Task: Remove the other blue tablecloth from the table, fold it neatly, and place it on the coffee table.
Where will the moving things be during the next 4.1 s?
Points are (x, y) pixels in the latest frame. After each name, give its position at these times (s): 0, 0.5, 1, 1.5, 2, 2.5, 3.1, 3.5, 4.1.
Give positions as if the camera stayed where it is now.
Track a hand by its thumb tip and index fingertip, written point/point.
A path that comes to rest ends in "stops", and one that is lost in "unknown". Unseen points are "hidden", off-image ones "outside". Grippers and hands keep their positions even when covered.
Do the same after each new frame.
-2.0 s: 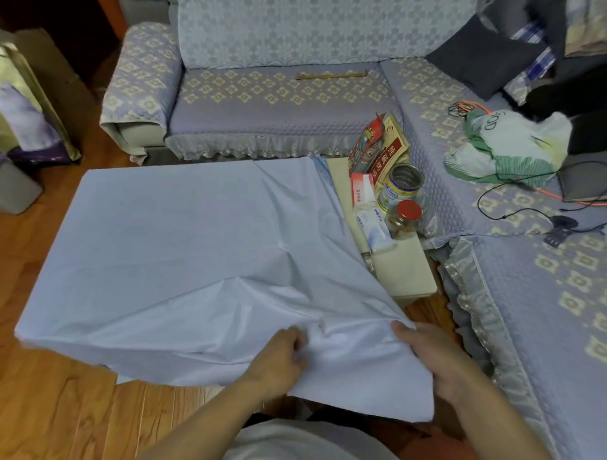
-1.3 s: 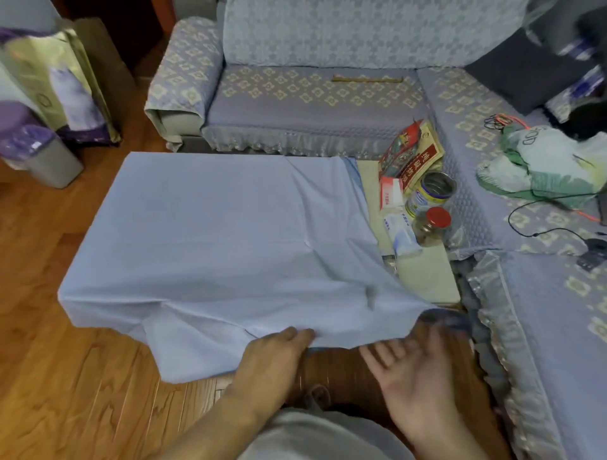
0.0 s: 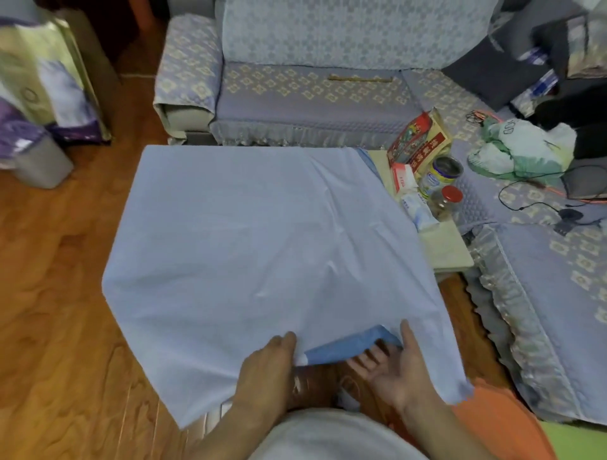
blue patterned tablecloth: (270, 261) (251, 248) (228, 238) (217, 241) (214, 255) (206, 244) (222, 271) (209, 268) (195, 278)
left hand: (280, 386)/(291, 364) (284, 385)/(293, 355) (246, 349)/(228, 324) (180, 374)/(177, 355) (143, 423)/(145, 400) (101, 382)/(108, 386) (39, 456)/(64, 430) outside (19, 438)/(25, 453)
right hand: (390, 317)/(367, 329) (285, 348)/(284, 352) (284, 312)/(290, 301) (304, 287)/(302, 276) (258, 311)/(255, 306) (275, 289)/(278, 277) (296, 340)/(296, 333) (297, 385)/(296, 360) (291, 359)/(288, 349)

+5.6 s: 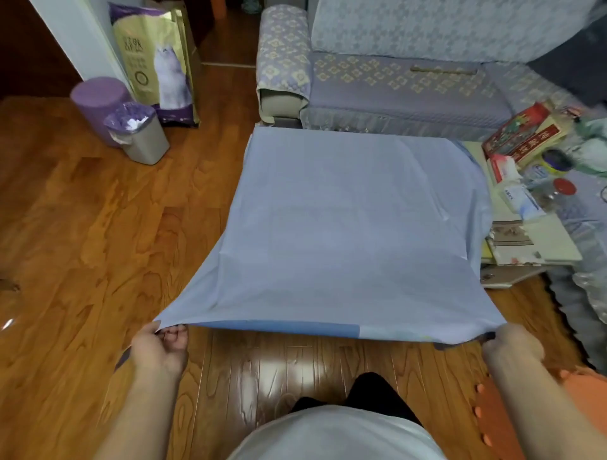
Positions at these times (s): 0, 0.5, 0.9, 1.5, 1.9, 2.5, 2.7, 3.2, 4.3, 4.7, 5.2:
blue patterned tablecloth: (351, 242) (336, 167) (340, 134) (348, 147) (358, 164) (382, 179) (388, 178) (410, 185) (395, 173) (372, 161) (363, 173)
left hand: (166, 322)/(167, 318) (194, 119)/(196, 110) (246, 86)/(241, 90) (319, 192)/(319, 198) (380, 178)/(382, 180) (407, 180)/(405, 186) (417, 166)/(416, 169) (484, 119)/(469, 119) (424, 219)/(422, 219) (438, 145)/(435, 155) (432, 183)/(431, 186)
right hand: (504, 331)/(492, 323) (469, 123)/(471, 111) (423, 76)/(423, 73) (450, 226)/(449, 229) (473, 197)/(468, 186) (496, 219)/(499, 220) (498, 209)/(503, 213) (510, 201)/(514, 204) (519, 203)/(521, 207) (453, 167)/(450, 162) (439, 183)/(437, 188)

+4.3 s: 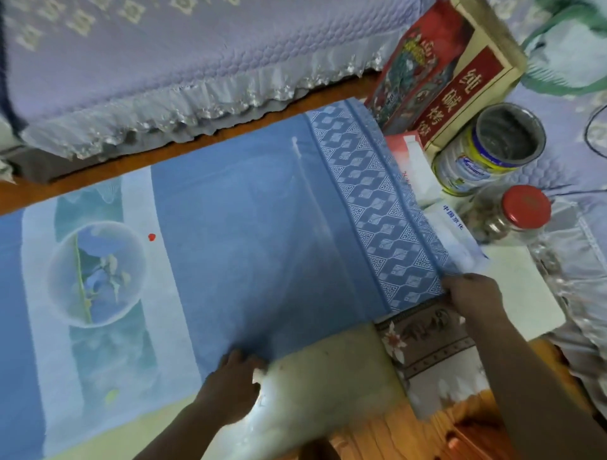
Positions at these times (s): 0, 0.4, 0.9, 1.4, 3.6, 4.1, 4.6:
blue patterned tablecloth: (199, 261) (127, 273) (135, 288) (150, 282) (168, 274) (170, 277) (175, 268)
left hand: (257, 394)/(262, 375) (197, 264)/(216, 266) (257, 293)/(261, 295) (236, 300)/(233, 318) (261, 292)/(240, 266) (217, 295)/(212, 251) (208, 291)/(215, 253)
right hand: (440, 282)/(445, 295) (252, 316)/(243, 304) (253, 324)/(259, 328) (276, 198)/(308, 185) (391, 242)/(399, 243) unknown

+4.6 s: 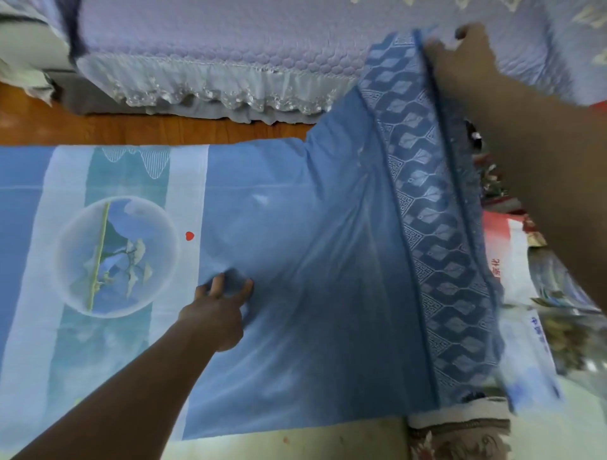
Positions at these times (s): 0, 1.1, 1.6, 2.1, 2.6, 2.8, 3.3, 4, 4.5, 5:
blue patterned tablecloth: (194, 266) (229, 287) (221, 289) (157, 301) (79, 308) (22, 307) outside outside outside outside
left hand: (232, 321)/(252, 276) (253, 433)/(257, 380) (223, 450)/(224, 443) (190, 415)/(198, 409) outside outside outside outside outside outside
right hand: (433, 39)/(454, 42) (527, 436)/(543, 429) (478, 383)/(462, 381) (395, 404)/(379, 391) (86, 420)/(89, 413) (4, 422)/(23, 407) outside outside outside outside

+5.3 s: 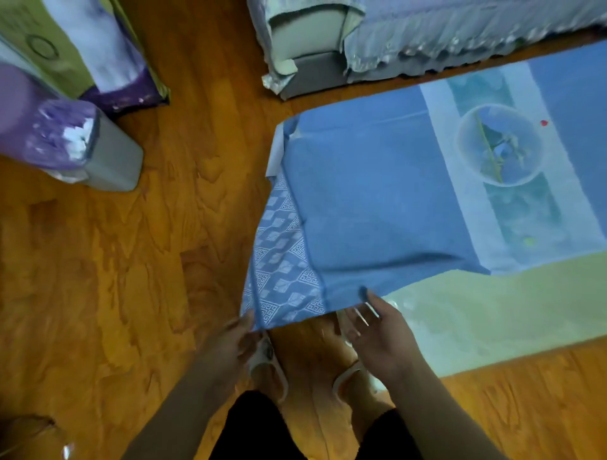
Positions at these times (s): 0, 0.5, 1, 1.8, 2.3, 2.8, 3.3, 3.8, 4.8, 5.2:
blue patterned tablecloth: (441, 180) (404, 154) (402, 160) (444, 182) (430, 186) (487, 137) (455, 145) (452, 111) (446, 187) (539, 276)
left hand: (257, 313)/(267, 316) (250, 260)/(270, 267) (273, 179)/(286, 186) (242, 176)/(248, 172) (219, 150)/(224, 152) (267, 250)/(307, 208) (221, 114)/(263, 146) (200, 125)/(231, 160) (210, 92)/(249, 114) outside/(347, 20)
right hand: (356, 291)/(355, 293) (307, 283)/(302, 280) (344, 283)/(338, 275) outside outside (230, 162)/(253, 141) (215, 174)/(266, 146) (189, 86)/(230, 67) (317, 335)/(372, 308) outside

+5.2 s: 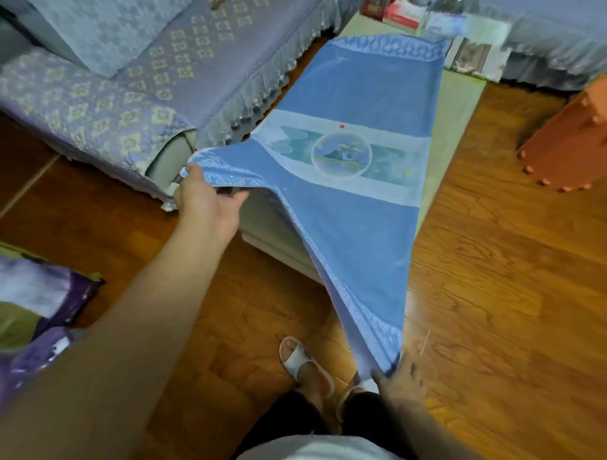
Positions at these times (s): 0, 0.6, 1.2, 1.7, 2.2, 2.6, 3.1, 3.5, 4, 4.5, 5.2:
blue patterned tablecloth: (346, 175) (319, 212) (285, 239) (285, 199) hidden hidden (294, 225) (298, 236) (354, 170) (345, 171) (358, 172)
left hand: (197, 163)/(217, 160) (126, 245)/(129, 238) (124, 311)/(133, 312) (122, 164)/(124, 152) unknown
right hand: (373, 373)/(406, 354) (453, 380)/(458, 365) (442, 418)/(451, 403) (475, 231)/(464, 237) unknown

